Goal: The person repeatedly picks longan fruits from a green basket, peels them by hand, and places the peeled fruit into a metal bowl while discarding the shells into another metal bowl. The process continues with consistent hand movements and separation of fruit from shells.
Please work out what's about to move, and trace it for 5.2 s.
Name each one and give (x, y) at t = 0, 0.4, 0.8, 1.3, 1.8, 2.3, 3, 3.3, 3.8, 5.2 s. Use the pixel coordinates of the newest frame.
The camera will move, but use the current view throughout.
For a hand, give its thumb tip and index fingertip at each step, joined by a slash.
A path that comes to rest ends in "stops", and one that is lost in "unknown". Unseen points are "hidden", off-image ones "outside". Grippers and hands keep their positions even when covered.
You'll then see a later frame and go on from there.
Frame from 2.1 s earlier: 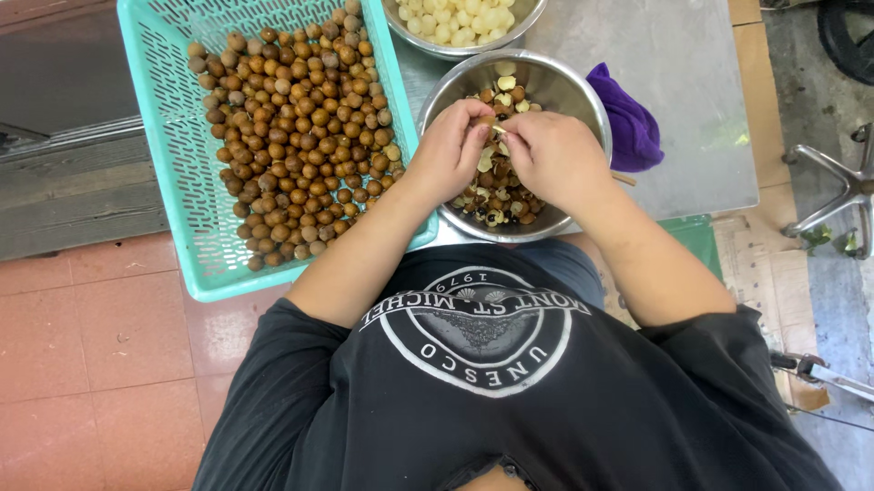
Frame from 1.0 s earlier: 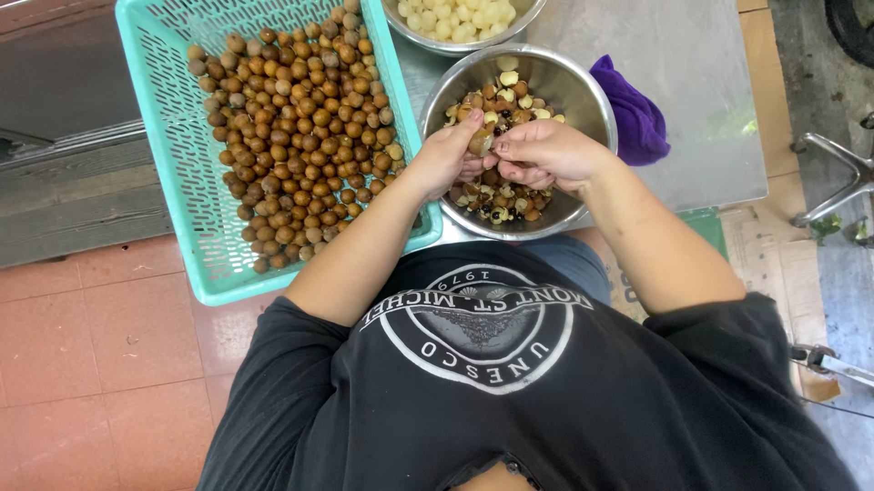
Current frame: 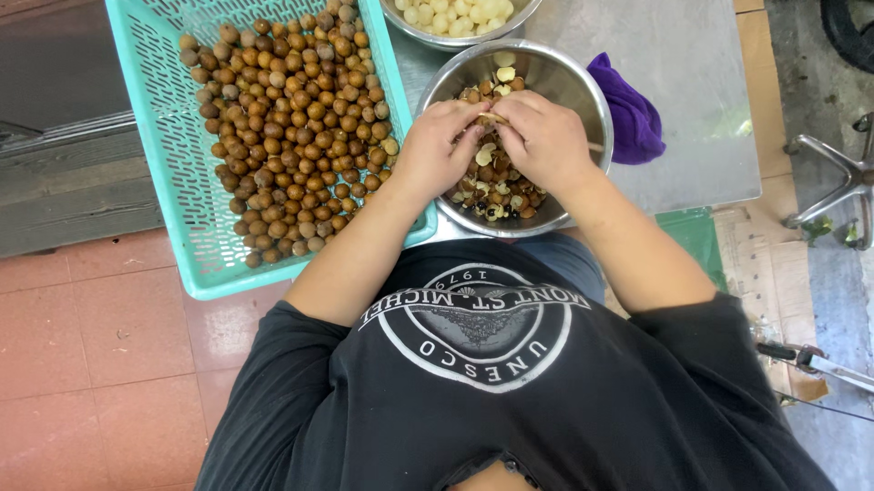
small wooden-handled pitting knife: (541, 132) (520, 105) hidden hidden hidden hidden hidden hidden (583, 190) (562, 206)
longan fruit: (488, 120) (496, 125) (482, 107) (481, 119) (479, 101) (468, 96) hidden hidden hidden hidden
left hand: (480, 133)/(491, 105) (477, 127)/(485, 110) (473, 117)/(472, 97) (469, 127)/(478, 104) (471, 109)/(475, 85) (453, 89)/(466, 87) (455, 148)/(459, 125) (287, 229)/(263, 227) (316, 168)/(284, 185) (364, 182)/(310, 133)
right hand: (499, 126)/(495, 112) (510, 112)/(515, 106) (516, 124)/(510, 86) (506, 132)/(482, 103) (496, 115)/(483, 83) (478, 107)/(466, 73) (557, 5)/outside (572, 81)/(569, 43) (560, 141)/(556, 105) (538, 168)/(530, 137)

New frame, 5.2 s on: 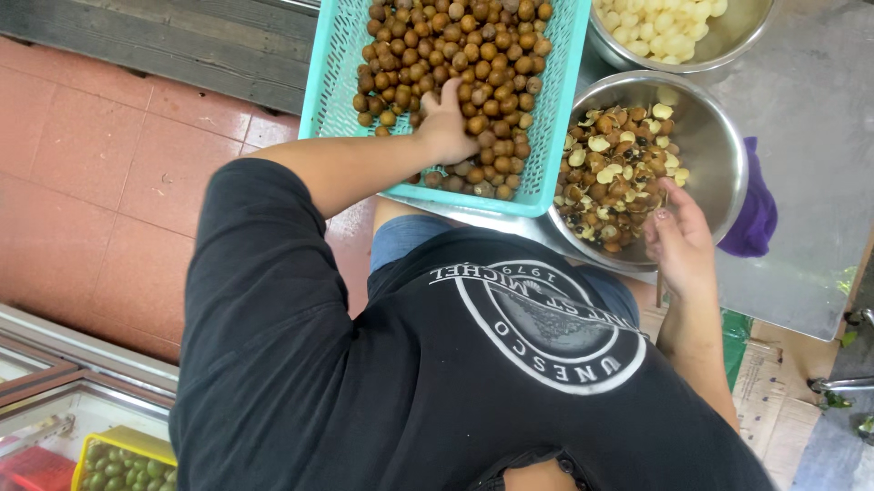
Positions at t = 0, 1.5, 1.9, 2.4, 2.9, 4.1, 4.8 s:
small wooden-handled pitting knife: (661, 259) hidden hidden (739, 218) (707, 214) hidden (718, 232)
longan fruit: hidden (505, 44) (662, 126) (661, 132) (656, 143) (663, 150) (634, 166)
left hand: (479, 147)/(453, 78) (506, 56)/(513, 32) (656, 118)/(679, 119) (647, 129)/(661, 132) (642, 138)/(658, 136) (656, 155)/(676, 129) (654, 141)/(634, 177)
right hand: (659, 213)/(664, 181) (662, 215)/(650, 196) (691, 172)/(711, 124) (680, 178)/(688, 130) (670, 171)/(675, 135) (683, 171)/(682, 165) (664, 192)/(678, 192)

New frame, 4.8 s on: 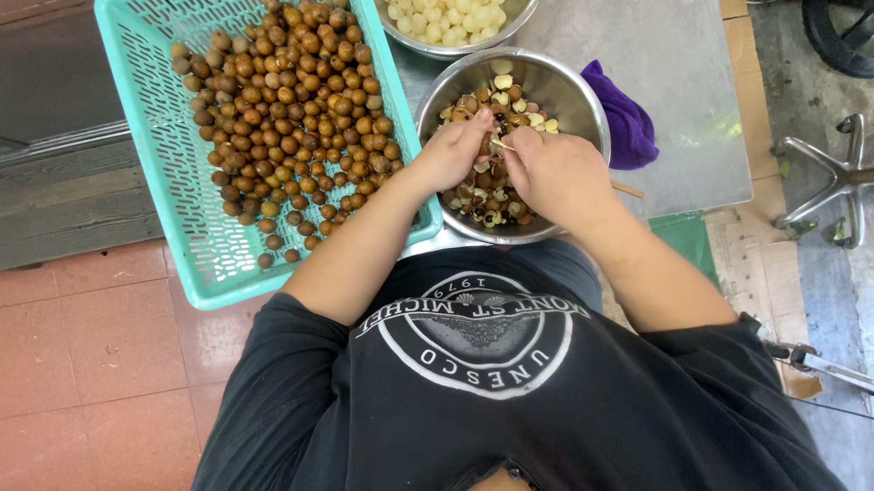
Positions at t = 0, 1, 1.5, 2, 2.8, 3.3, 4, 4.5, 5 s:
small wooden-handled pitting knife: (565, 168) (573, 161) (542, 170) (548, 162) (523, 130) (545, 143) (582, 163) (557, 148) (534, 135)
longan fruit: (488, 139) (493, 141) (496, 152) (486, 135) (498, 135) (492, 127) (496, 128) (510, 138) (502, 133)
left hand: (489, 112)/(495, 148) (488, 129)/(484, 149) (493, 138)/(490, 166) (480, 115)/(493, 134) (492, 137)/(502, 117) (492, 137)/(497, 106) (493, 140)/(499, 119) (501, 147)/(508, 129) (497, 144)/(503, 122)
right hand: (507, 155)/(518, 150) (510, 156)/(517, 151) (514, 164)/(509, 177) (525, 149)/(520, 167) (513, 126)/(515, 116) (526, 132)/(515, 112) (525, 151)/(508, 123) (525, 134)/(517, 114) (518, 135)/(519, 123)

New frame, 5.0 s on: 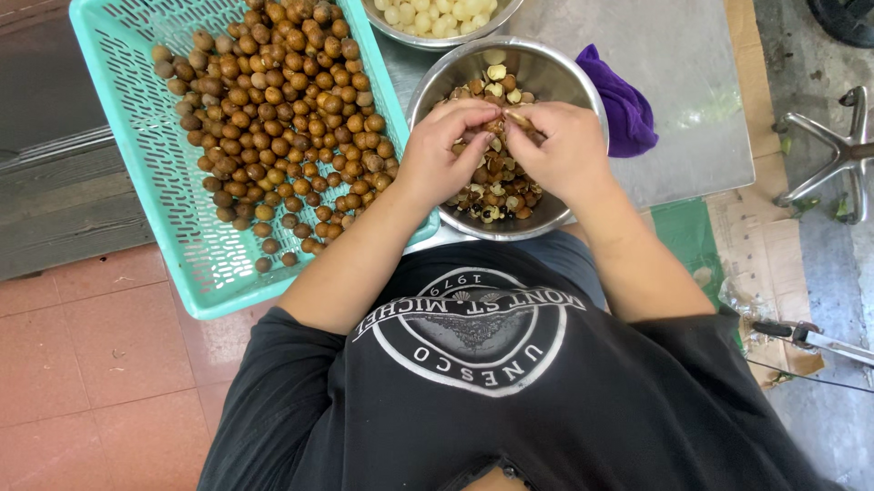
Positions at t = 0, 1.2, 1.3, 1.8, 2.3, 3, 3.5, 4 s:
small wooden-handled pitting knife: (527, 127) (523, 133) (526, 129) (518, 133) (529, 118) (523, 119) (518, 111) (514, 112)
longan fruit: (494, 125) (485, 132) (483, 132) (477, 124) (476, 136) (473, 130) (479, 122) (482, 121)
left hand: (489, 137)/(495, 115) (486, 133)/(488, 107) (488, 134)/(490, 118) (479, 122)/(483, 111) (491, 135)/(490, 108) (484, 138)/(483, 89) (492, 134)/(487, 91) (483, 132)/(491, 112)

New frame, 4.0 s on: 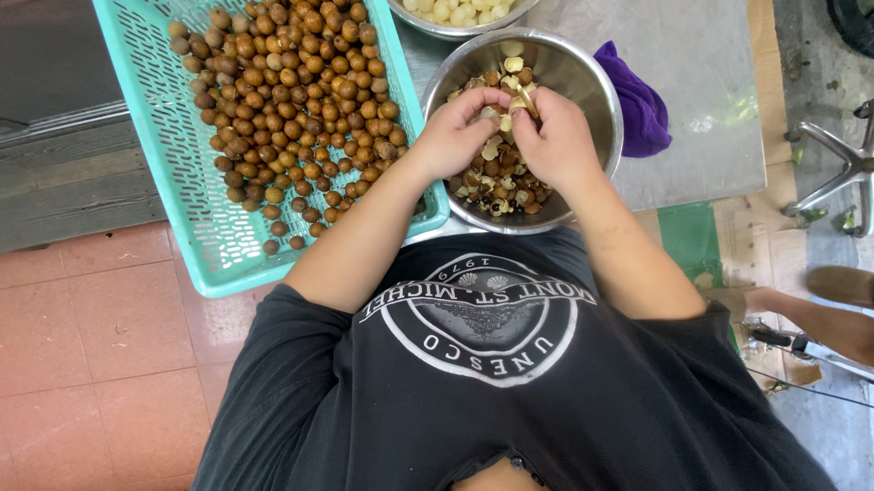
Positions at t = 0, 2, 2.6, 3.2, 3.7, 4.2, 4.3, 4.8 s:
small wooden-handled pitting knife: (530, 105) (566, 128) (548, 149) (525, 160) (507, 168) (565, 198) (564, 197) (549, 185)
left hand: (497, 124)/(506, 105) (272, 100)/(279, 95) (260, 147)/(249, 126) (355, 122)/(367, 98) (388, 124)/(403, 101) (475, 56)/(490, 42) (478, 53)/(496, 40) (474, 68)/(499, 70)
right hand: (516, 112)/(523, 112) (537, 140)/(542, 124) (539, 152)/(528, 147) (515, 170)/(495, 152) (502, 170)/(485, 151) (524, 140)/(516, 111) (524, 135)/(518, 104) (511, 131)/(508, 95)

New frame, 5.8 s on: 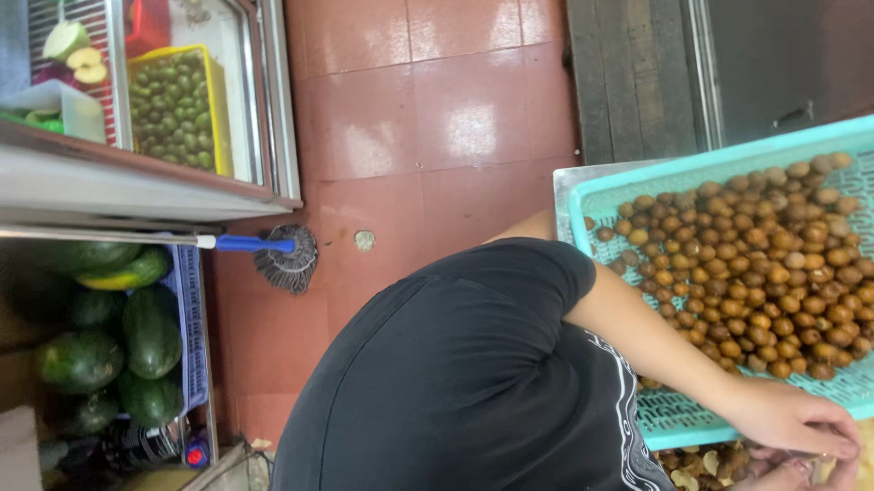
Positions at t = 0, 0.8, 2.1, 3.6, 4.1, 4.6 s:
left hand: (858, 459)/(863, 457) (859, 450)/(845, 460) outside outside outside outside
right hand: (808, 453)/(858, 447) (815, 470)/(867, 468) outside outside outside outside

